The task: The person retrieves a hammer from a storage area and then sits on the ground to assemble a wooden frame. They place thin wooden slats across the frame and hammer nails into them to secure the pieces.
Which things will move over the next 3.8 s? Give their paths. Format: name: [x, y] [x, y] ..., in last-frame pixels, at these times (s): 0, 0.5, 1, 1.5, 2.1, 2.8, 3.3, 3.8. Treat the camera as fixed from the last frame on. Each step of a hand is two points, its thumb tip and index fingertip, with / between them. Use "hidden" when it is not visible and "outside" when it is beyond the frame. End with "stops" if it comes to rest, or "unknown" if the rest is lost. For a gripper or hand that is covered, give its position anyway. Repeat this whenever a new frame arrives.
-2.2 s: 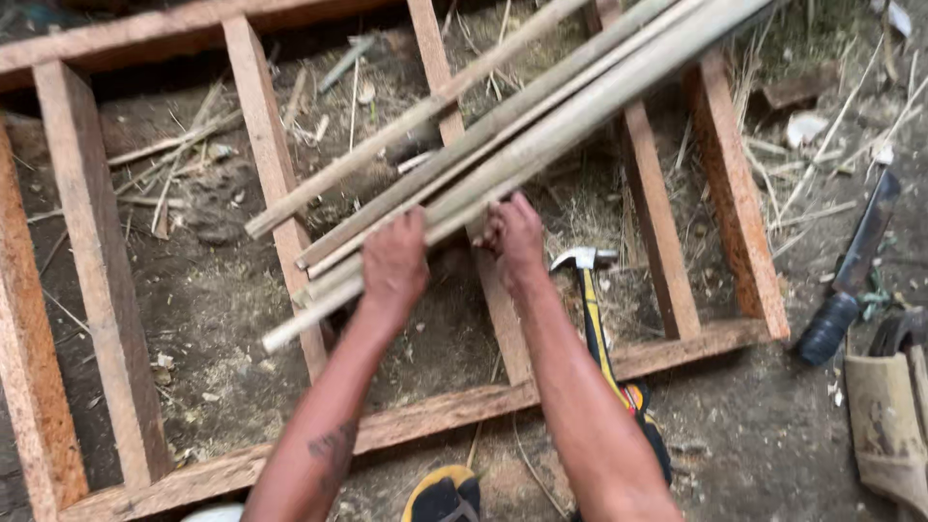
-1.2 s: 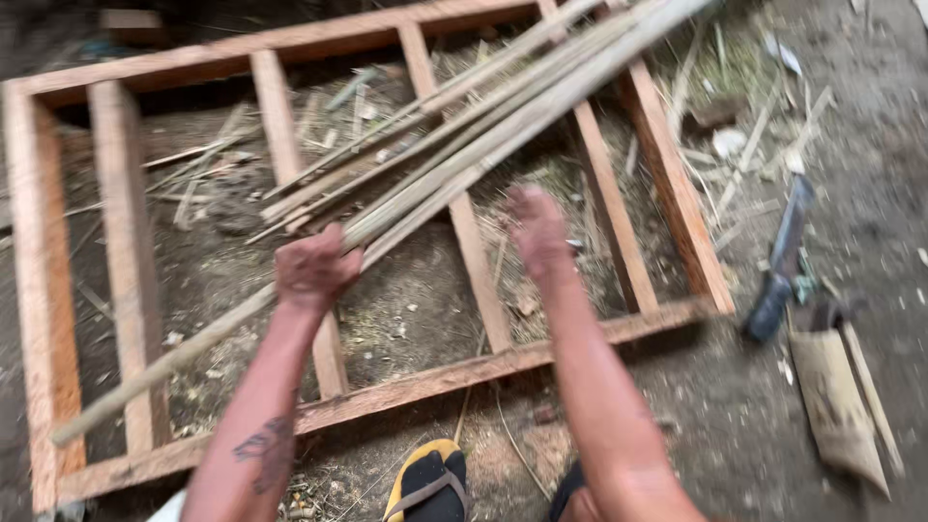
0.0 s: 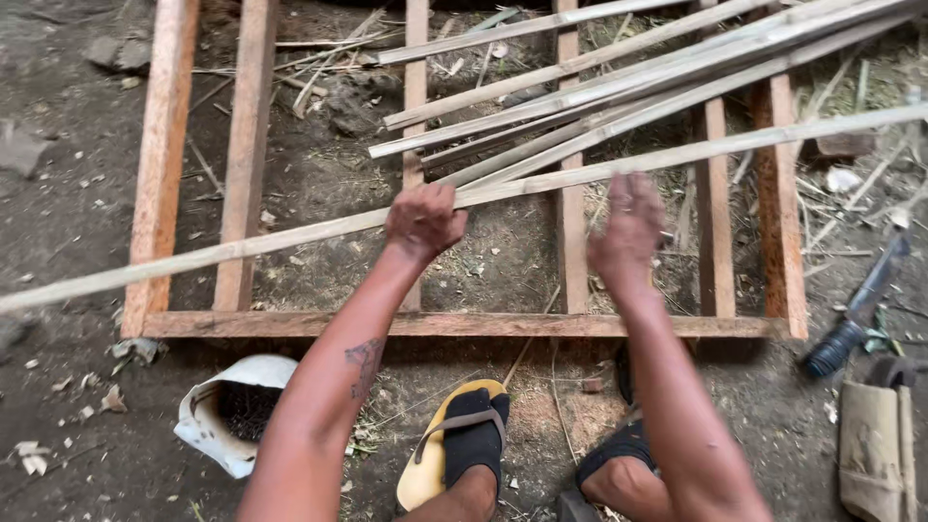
long bamboo slat: [471, 196] [454, 233] [492, 277] [508, 291] [383, 276] [466, 274] stops
yellow and black claw hammer: [651, 274] [651, 274] [651, 274] [672, 210] [459, 317] [356, 390] [366, 375] [513, 353]
small bunch of nails: hidden hidden hidden hidden hidden hidden [283, 365] [428, 297]
left hand: [457, 202]/[445, 211] [363, 230]/[344, 218] [545, 300]/[537, 273] [498, 305]/[506, 287] [399, 301]/[396, 285] [279, 395]/[285, 393] [285, 362]/[288, 359] [424, 294]/[427, 293]
right hand: [601, 222]/[624, 163] [564, 241]/[555, 240] [641, 261]/[663, 250] [649, 217]/[657, 216] [459, 338]/[462, 330] [356, 414]/[377, 406] [374, 405]/[379, 385] [514, 380]/[524, 362]

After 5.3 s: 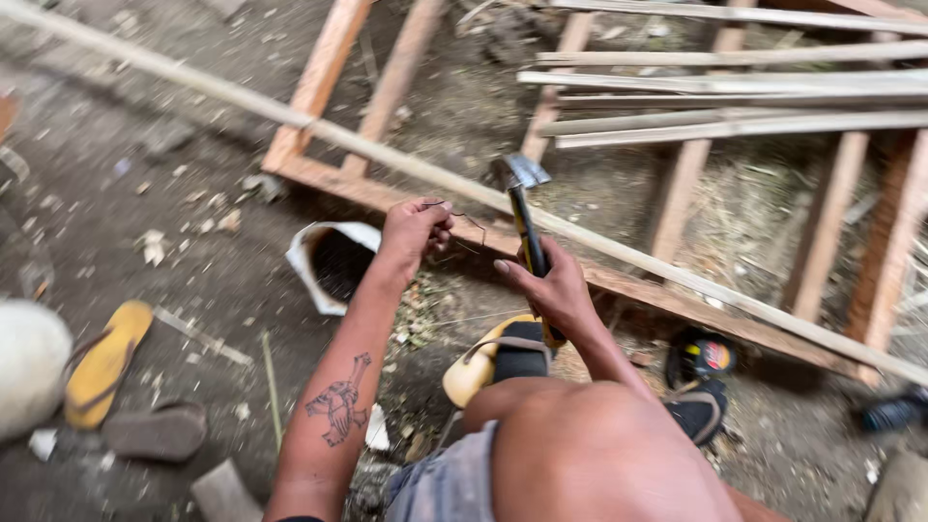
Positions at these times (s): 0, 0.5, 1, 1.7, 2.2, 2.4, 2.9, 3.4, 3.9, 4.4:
long bamboo slat: [471, 190] [471, 190] [471, 190] [471, 190] [471, 190] [471, 190] [471, 190] [471, 190] [471, 190] outside
yellow and black claw hammer: [531, 244] [830, 297] [892, 371] [914, 402] [892, 374] [882, 370] [845, 348] [878, 472] outside outside
small bunch of nails: [461, 219] [748, 249] [829, 312] [846, 330] [794, 304] [786, 303] [781, 311] [821, 362] [858, 357] hidden
left hand: [448, 206]/[449, 211] [735, 222]/[734, 215] [800, 301]/[789, 303] [853, 308]/[839, 315] [792, 263]/[787, 269] [778, 263]/[776, 270] [785, 293]/[776, 292] [856, 363]/[849, 361] [862, 360]/[866, 356] outside
right hand: [503, 266]/[522, 264] [762, 286]/[775, 291] [850, 330]/[856, 343] [869, 360]/[869, 376] [848, 341]/[847, 349] [840, 339]/[840, 344] [799, 322]/[805, 323] [844, 440]/[851, 446] [852, 498]/[857, 505] outside

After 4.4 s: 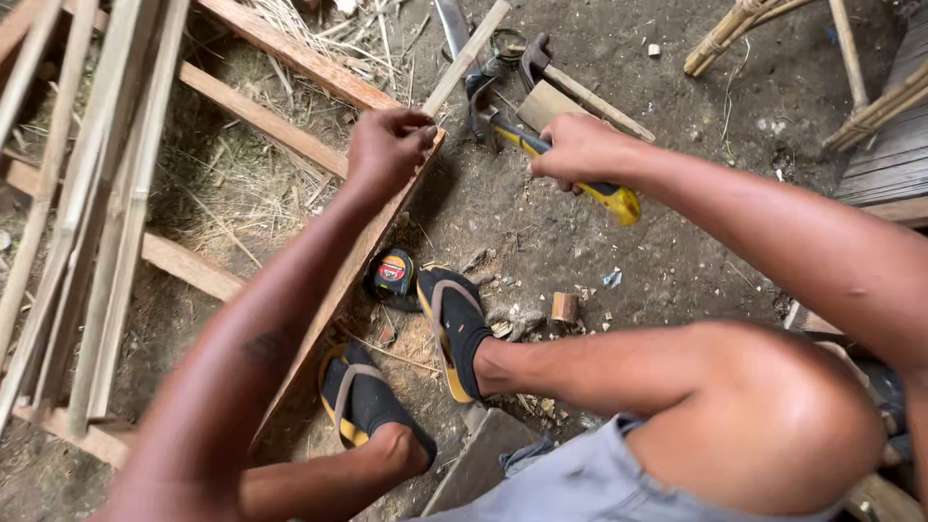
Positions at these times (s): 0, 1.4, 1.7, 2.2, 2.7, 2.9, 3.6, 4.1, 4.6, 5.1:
long bamboo slat: [442, 91] [275, 386] [304, 347] [314, 355] [324, 329] [322, 325] [320, 330] [320, 321] stops
yellow and black claw hammer: [551, 154] [481, 130] [481, 130] [481, 130] [481, 130] [481, 130] [474, 127] [459, 130] [470, 145] [477, 135]
small bunch of nails: hidden hidden hidden hidden hidden [418, 122] [432, 134] [428, 135] hidden hidden
left hand: [431, 133]/[436, 128] [289, 278]/[289, 271] [324, 247]/[327, 246] [355, 231]/[351, 228] [414, 146]/[415, 132] [415, 130]/[414, 122] [432, 144]/[433, 138] [428, 144]/[430, 135] [429, 164]/[416, 150] [429, 160]/[420, 148]
right hand: [539, 170]/[551, 170] [438, 100]/[470, 83] [430, 90]/[451, 59] [437, 132]/[443, 124] [433, 127]/[438, 130] [451, 118]/[454, 118] [486, 164]/[482, 171] [468, 160]/[475, 177] [481, 176]/[488, 192] [484, 151]/[486, 176]

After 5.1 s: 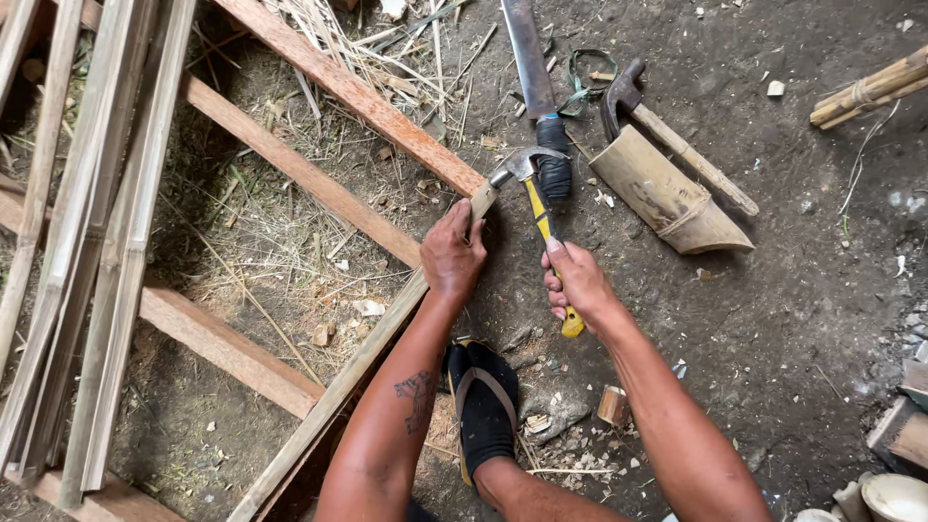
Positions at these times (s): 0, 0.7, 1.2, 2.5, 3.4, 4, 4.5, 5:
long bamboo slat: [334, 397] [333, 398] [321, 408] [304, 425] stops
yellow and black claw hammer: [545, 232] [574, 252] [511, 239] outside [194, 517] [231, 467] [201, 483] [379, 378]
white plastic container of nails: hidden hidden hidden outside [108, 470] [149, 401] stops
left hand: [475, 222]/[466, 205] [472, 223]/[465, 208] [471, 221]/[459, 204] outside [205, 465]/[212, 460] [189, 396]/[189, 395] [109, 415]/[125, 413] [246, 356]/[236, 352]
right hand: [550, 241]/[546, 268] [563, 288]/[549, 287] [521, 274]/[528, 287] outside [246, 500]/[274, 508] [274, 463]/[305, 469] [243, 471]/[275, 479] [395, 380]/[409, 392]

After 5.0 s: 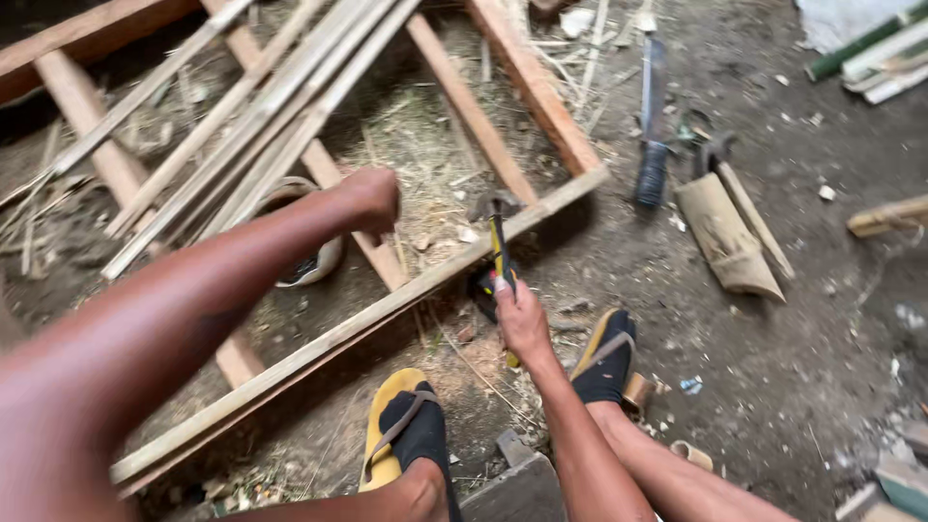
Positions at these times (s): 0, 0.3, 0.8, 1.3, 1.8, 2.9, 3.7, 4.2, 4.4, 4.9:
yellow and black claw hammer: [502, 265] [550, 252] [570, 249] [578, 253] [567, 250] [572, 257] [565, 249] [580, 258] [557, 259] [499, 252]
small nail: [396, 232] [521, 199] [534, 205] [537, 208] [533, 213] hidden hidden hidden hidden hidden
left hand: [390, 221]/[381, 216] [521, 192]/[522, 188] [529, 208]/[532, 201] [532, 217]/[535, 210] [531, 220]/[530, 209] [517, 232]/[513, 211] [523, 240]/[508, 221] [521, 239]/[508, 225] [519, 239]/[506, 232] [404, 233]/[399, 229]
right hand: [501, 280]/[501, 299] [551, 271]/[555, 278] [571, 266]/[570, 286] [573, 273]/[572, 285] [568, 267]/[566, 284] [564, 268]/[562, 276] [564, 271]/[566, 278] [571, 276]/[566, 284] [557, 278]/[558, 290] [499, 272]/[509, 282]

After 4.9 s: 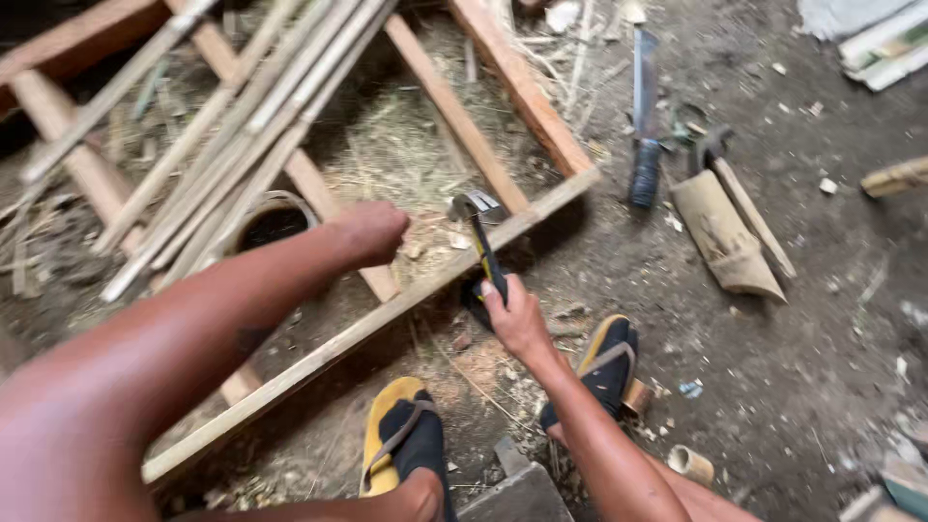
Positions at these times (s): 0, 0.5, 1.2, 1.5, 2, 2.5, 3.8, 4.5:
yellow and black claw hammer: [490, 264] [358, 298] [432, 337] [447, 354] [437, 362] [424, 345] [452, 343] [435, 331]
small nail: hidden hidden [358, 279] [387, 296] [403, 299] [394, 299] hidden hidden
left hand: [394, 246]/[389, 242] [281, 240]/[282, 245] [354, 267]/[358, 259] [381, 298]/[384, 296] [398, 307]/[400, 304] [398, 306]/[396, 301] [348, 368]/[339, 338] [345, 360]/[337, 336]
right hand: [491, 285]/[502, 293] [364, 324]/[378, 331] [444, 385]/[447, 369] [450, 385]/[460, 384] [430, 388]/[441, 383] [429, 370]/[439, 374] [455, 393]/[460, 388] [440, 358]/[455, 361]

